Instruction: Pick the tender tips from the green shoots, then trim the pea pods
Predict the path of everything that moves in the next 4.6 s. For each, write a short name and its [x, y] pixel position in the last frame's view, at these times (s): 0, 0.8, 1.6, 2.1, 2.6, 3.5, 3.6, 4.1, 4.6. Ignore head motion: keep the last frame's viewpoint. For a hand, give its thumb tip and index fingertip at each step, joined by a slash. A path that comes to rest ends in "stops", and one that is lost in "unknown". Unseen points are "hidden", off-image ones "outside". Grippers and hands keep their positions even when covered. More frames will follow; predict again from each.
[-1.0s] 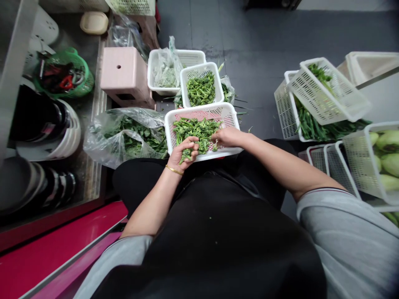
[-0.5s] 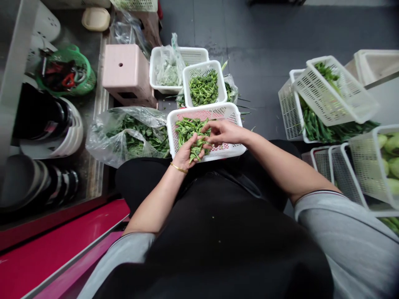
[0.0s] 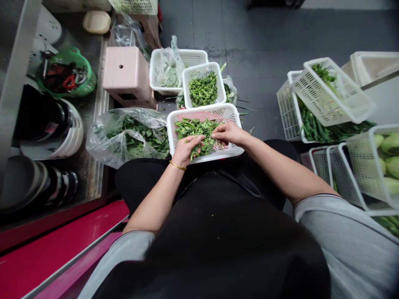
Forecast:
handful of green shoot tips: [196, 150] [199, 173] [200, 89] hidden hidden hidden hidden hidden hidden
handful of green shoot tips: hidden hidden hidden hidden hidden [177, 139] [178, 142] [191, 143] [188, 143]
left hand: [204, 137]/[205, 138] [212, 168]/[211, 173] [210, 78]/[208, 84] [194, 104]/[194, 107] [209, 141]/[208, 140] [181, 127]/[182, 132] [182, 132]/[180, 131] [199, 131]/[199, 134] [188, 130]/[187, 137]
right hand: [210, 138]/[213, 140] [211, 166]/[214, 162] [247, 159]/[249, 168] [243, 150]/[239, 150] [219, 141]/[222, 139] [225, 164]/[224, 163] [234, 163]/[232, 160] [218, 134]/[219, 133] [212, 147]/[213, 144]

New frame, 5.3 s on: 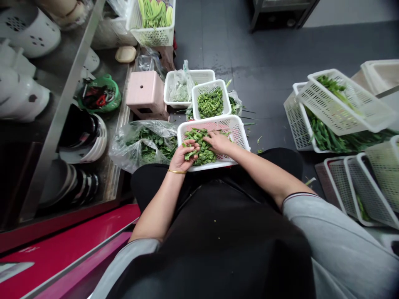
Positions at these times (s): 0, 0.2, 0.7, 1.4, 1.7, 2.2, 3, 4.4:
handful of green shoot tips: [190, 154] [179, 151] [185, 143] [204, 158] [207, 166] [188, 158] [213, 172] [203, 182]
left hand: [194, 149]/[192, 142] [185, 143]/[183, 140] [194, 138]/[193, 138] [216, 156]/[213, 154] [211, 155]/[208, 157] [193, 150]/[189, 150] [219, 165]/[215, 165] [216, 175]/[214, 177]
right hand: [211, 146]/[205, 138] [227, 149]/[220, 145] [230, 152]/[231, 150] [218, 153]/[219, 146] [215, 154]/[215, 159] [221, 158]/[229, 159] [223, 168]/[226, 174] [218, 173]/[220, 174]

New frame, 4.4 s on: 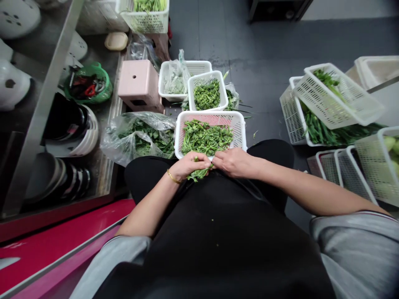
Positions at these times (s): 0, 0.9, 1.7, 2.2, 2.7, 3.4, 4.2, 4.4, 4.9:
handful of green shoot tips: [199, 172] [190, 154] [205, 170] [184, 155] [202, 161] [205, 173] hidden hidden hidden
left hand: [213, 165]/[210, 167] [199, 142]/[200, 140] [213, 163]/[210, 163] [185, 146]/[186, 146] [212, 159]/[211, 159] [215, 174]/[214, 174] [196, 78]/[191, 83] [192, 102]/[190, 105] [209, 143]/[209, 140]
right hand: [215, 163]/[216, 164] [213, 141]/[215, 142] [214, 159]/[218, 166] [212, 145]/[211, 145] [212, 154]/[209, 155] [212, 162]/[217, 171] unknown

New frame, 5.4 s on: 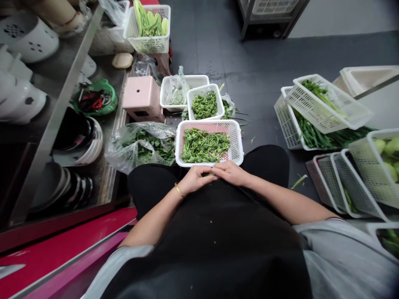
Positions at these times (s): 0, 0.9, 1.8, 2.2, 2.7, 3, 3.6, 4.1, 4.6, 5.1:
handful of green shoot tips: [207, 173] [201, 154] [204, 173] [197, 171] [194, 152] [199, 153] [202, 151] [200, 157] [184, 154] [190, 150]
left hand: [217, 178]/[216, 178] [209, 144]/[206, 146] [215, 169]/[211, 172] [203, 168]/[202, 168] [203, 144]/[204, 144] [207, 146]/[206, 149] [212, 149]/[209, 148] [204, 148]/[202, 150] [190, 148]/[188, 147] [197, 141]/[193, 145]
right hand: [211, 169]/[221, 176] [220, 148]/[221, 148] [218, 169]/[217, 170] [226, 173]/[224, 181] [211, 153]/[214, 152] [212, 147]/[213, 150] [210, 151]/[212, 154] [205, 169]/[207, 169] [206, 159]/[212, 156] [207, 156]/[214, 156]

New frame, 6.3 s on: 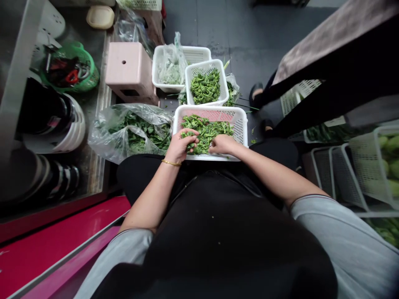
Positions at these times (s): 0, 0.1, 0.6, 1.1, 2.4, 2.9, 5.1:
left hand: [200, 138]/[198, 134] [201, 139]/[198, 136] [199, 136]/[198, 135] [200, 132]/[194, 138] [191, 129]/[186, 133] [195, 129]/[191, 130] [208, 56]/[197, 57]
right hand: [209, 146]/[212, 146] [213, 149]/[216, 148] [214, 149]/[213, 148] [209, 151]/[209, 146] [206, 151]/[208, 149] [200, 137]/[201, 134] [221, 135]/[221, 133]

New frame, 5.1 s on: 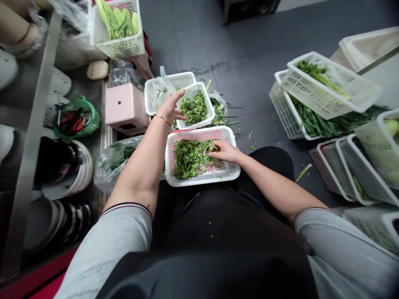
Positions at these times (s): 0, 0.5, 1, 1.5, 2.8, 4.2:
handful of green shoot tips: hidden [199, 170] [191, 197] [172, 174] [184, 174] [185, 170]
left hand: [183, 90]/[176, 91] [204, 167]/[205, 175] [192, 190]/[194, 191] [174, 160]/[172, 165] [189, 168]/[191, 162] [195, 166]/[192, 165]
right hand: [210, 156]/[211, 153] [204, 167]/[206, 165] [192, 186]/[196, 180] [202, 168]/[213, 166] [207, 156]/[207, 154] [197, 169]/[195, 164]

